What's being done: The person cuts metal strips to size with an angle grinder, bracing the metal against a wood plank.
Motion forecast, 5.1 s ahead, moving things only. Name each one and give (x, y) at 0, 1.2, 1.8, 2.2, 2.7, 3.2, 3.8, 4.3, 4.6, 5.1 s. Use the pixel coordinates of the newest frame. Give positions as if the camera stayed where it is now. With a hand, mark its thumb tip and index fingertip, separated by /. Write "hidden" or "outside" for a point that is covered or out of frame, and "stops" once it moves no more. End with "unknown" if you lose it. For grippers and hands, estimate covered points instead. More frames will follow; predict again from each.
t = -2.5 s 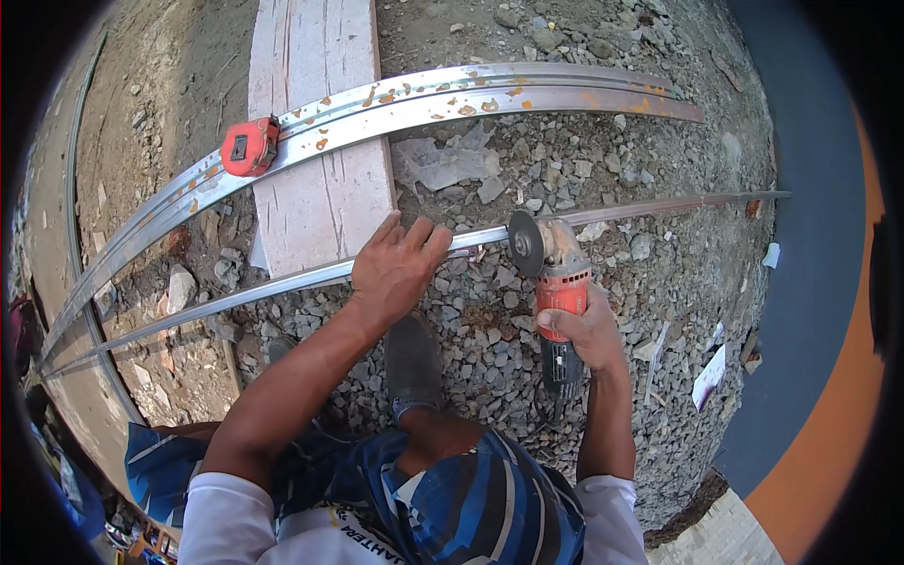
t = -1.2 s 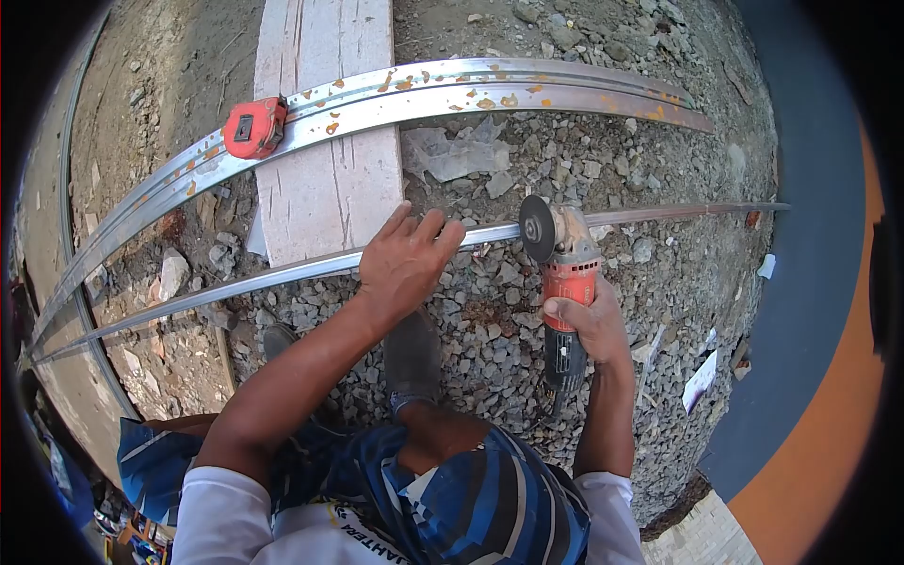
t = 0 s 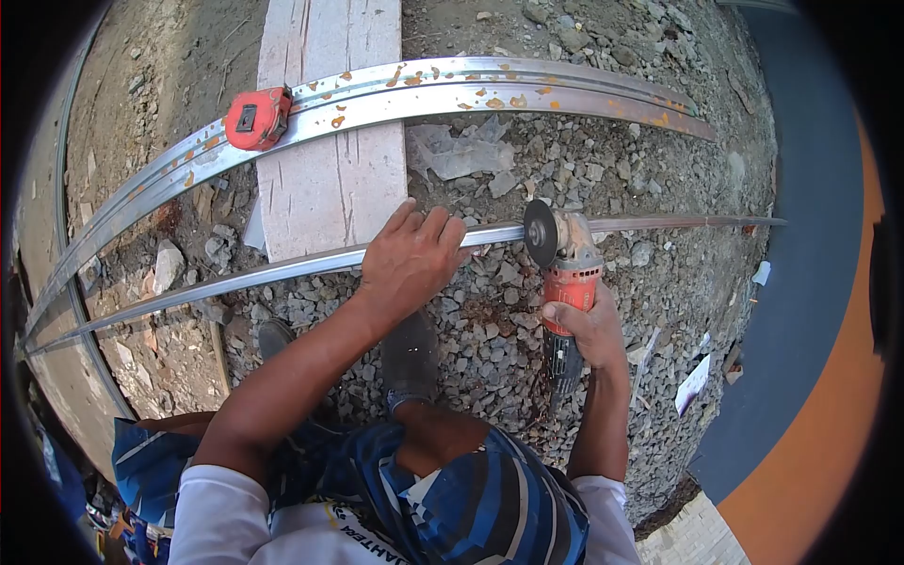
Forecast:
long silver metal strip: (336, 258) (338, 262) (337, 260) (335, 261) (333, 259) (334, 258) (328, 240) stops
left hand: (463, 251)/(448, 235) (445, 245)/(449, 228) (445, 242)/(445, 236) (444, 246)/(446, 233) (441, 242)/(444, 235) (442, 242)/(444, 238) (446, 235)/(440, 213) (445, 235)/(435, 204) stops

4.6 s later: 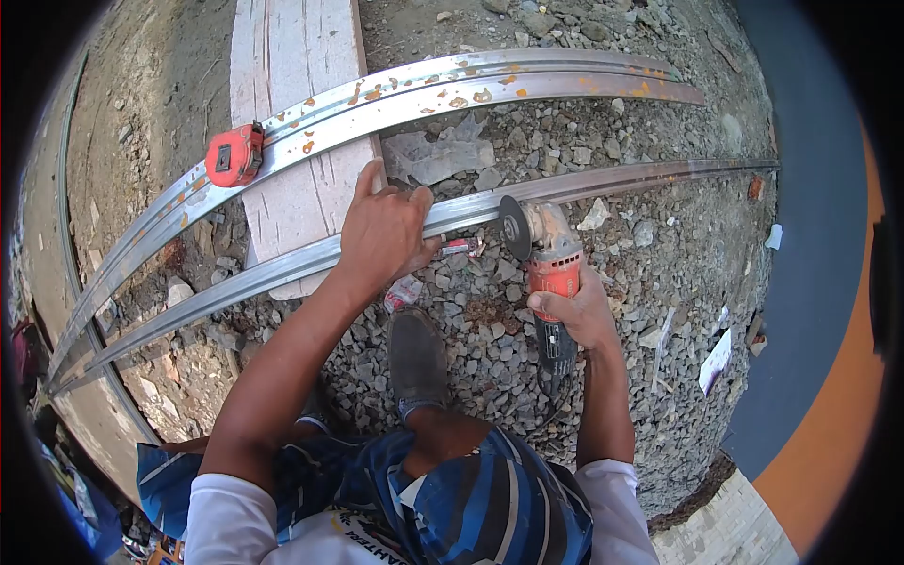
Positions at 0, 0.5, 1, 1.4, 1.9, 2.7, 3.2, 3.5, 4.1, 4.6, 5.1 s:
right hand: (534, 300)/(540, 264) (533, 298)/(541, 271) (531, 292)/(541, 266) stops

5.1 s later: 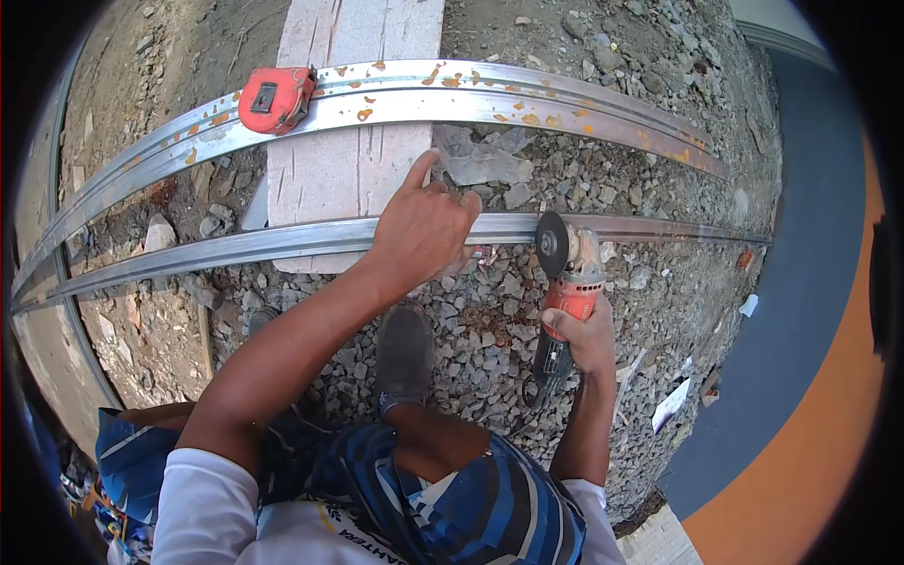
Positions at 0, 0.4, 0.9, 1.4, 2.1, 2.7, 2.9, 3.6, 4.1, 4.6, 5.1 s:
red and black angle grinder: (571, 299) (571, 296) (571, 294) (571, 293) (572, 289) (566, 302) (570, 296) (566, 325) (572, 352) (598, 392) (586, 420)
long silver metal strip: (340, 236) (339, 237) (339, 236) (340, 236) (340, 236) (338, 237) (339, 237) (323, 235) (154, 302) stops
shorter silver metal strip: hidden hidden hidden hidden hidden hidden hidden (649, 230) (649, 230) (705, 247) (701, 248)
left hand: (461, 246)/(452, 213) (461, 247)/(452, 216) (463, 246)/(453, 215) (463, 245)/(453, 215) (461, 243)/(453, 216) (462, 245)/(454, 216) (460, 246)/(453, 215) (476, 247)/(481, 206) (439, 220)/(450, 192) (611, 250)/(615, 220) (674, 282)/(651, 248)
right hand: (549, 314)/(557, 291) (549, 310)/(559, 286) (549, 308)/(559, 286) (549, 308)/(557, 286) (550, 303)/(558, 281) (542, 316)/(556, 291) (544, 311)/(559, 284) (545, 336)/(551, 314) (566, 361)/(562, 336) (596, 400)/(590, 376) (585, 426)/(579, 406)

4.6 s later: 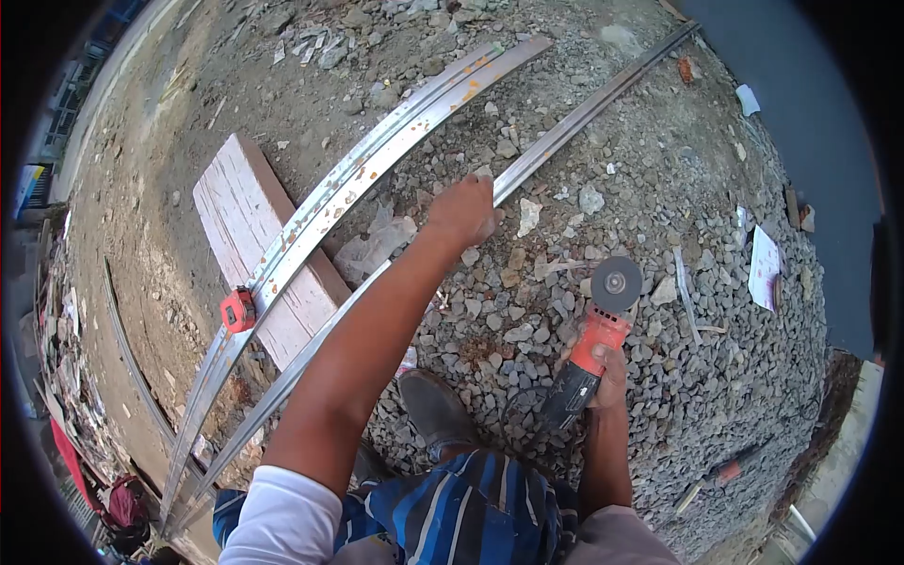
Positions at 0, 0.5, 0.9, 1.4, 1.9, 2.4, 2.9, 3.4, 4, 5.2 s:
red and black angle grinder: (599, 339) (615, 373) (591, 361) (541, 356) (505, 345) (493, 350) (508, 345) (506, 303) (473, 273) (469, 261)
shorter silver metal strip: (582, 113) (562, 123) (273, 148) (167, 405) (250, 402) (266, 373) (291, 350) (308, 336) (304, 342) hidden
left hand: (492, 216)/(476, 193) (545, 184)/(509, 182) (288, 272)/(283, 263) (178, 381)/(193, 394) (242, 388)/(253, 382) (278, 369)/(257, 363) (286, 354)/(272, 361) (326, 313)/(313, 304) (329, 306)/(316, 277) unknown
right hand: (595, 349)/(584, 328) (612, 381)/(601, 363) (587, 372)/(578, 350) (543, 362)/(535, 344) (498, 356)/(498, 334) (484, 364)/(484, 338) (495, 359)/(497, 336) (490, 326)/(502, 299) (459, 297)/(471, 274) (460, 289)/(468, 268)

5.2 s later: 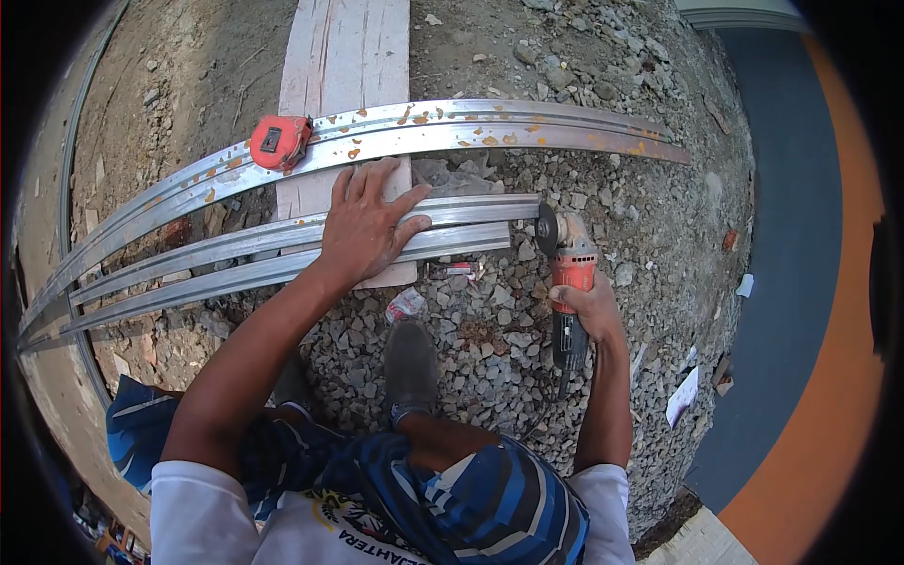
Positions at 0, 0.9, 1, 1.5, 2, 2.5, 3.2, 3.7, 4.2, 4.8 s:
red and black angle grinder: (572, 275) (574, 266) (574, 267) (566, 302) (575, 297) (581, 288) (553, 336) (539, 325) (620, 343) (621, 336)
shorter silver metal strip: hidden (311, 230) (311, 230) (327, 211) (306, 210) (299, 225) (322, 210) (322, 210) (322, 210) (277, 229)
right hand: (555, 293)/(559, 277) (560, 282)/(565, 271) (559, 284)/(565, 273) (550, 315)/(556, 294) (560, 314)/(560, 286) (563, 308)/(567, 278) (585, 342)/(547, 314) (520, 329)/(521, 321) (605, 342)/(609, 339) (603, 332)/(621, 343)

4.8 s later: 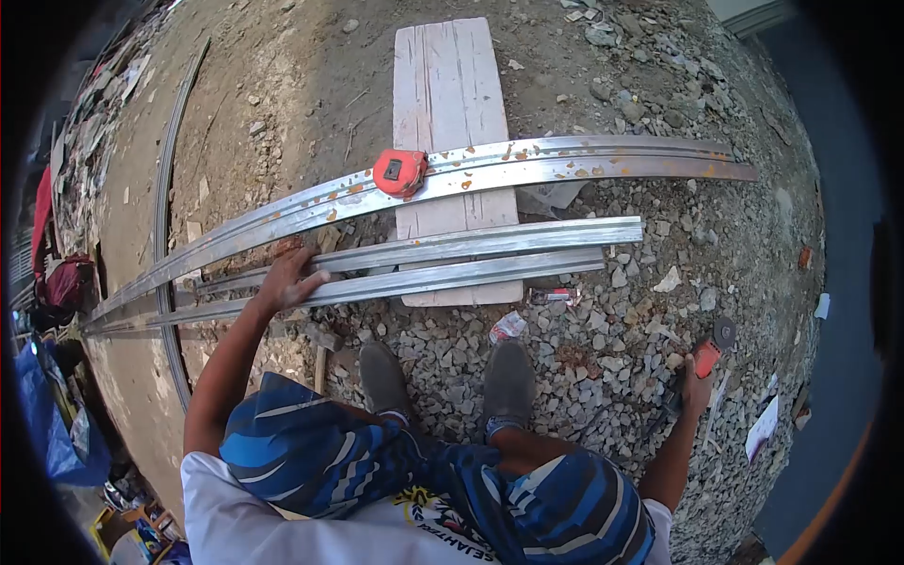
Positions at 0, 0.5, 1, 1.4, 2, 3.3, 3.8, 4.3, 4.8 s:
long silver metal strip: (346, 290) (346, 290) (346, 290) (343, 294) (358, 284) (654, 246) (626, 248) (662, 236) (646, 245)
shorter silver metal strip: (388, 254) (308, 265) (318, 285) (389, 279) (411, 270) (643, 232) (638, 228) (685, 221) (683, 229)
left hand: (326, 279)/(314, 256) (324, 290)/(289, 274) (316, 311)/(296, 279) (315, 316)/(300, 281) (293, 319)/(281, 285) (665, 279)/(648, 238) (571, 291)/(568, 251) (653, 265)/(647, 233) (594, 288)/(605, 234)
right hand: (688, 356)/(705, 369) (653, 323)/(686, 324) (550, 321)/(591, 268) (450, 292)/(457, 240) (441, 283)/(441, 268) (600, 248)/(610, 242) (712, 230)/(702, 229) (720, 224)/(703, 224) (751, 227)/(734, 226)

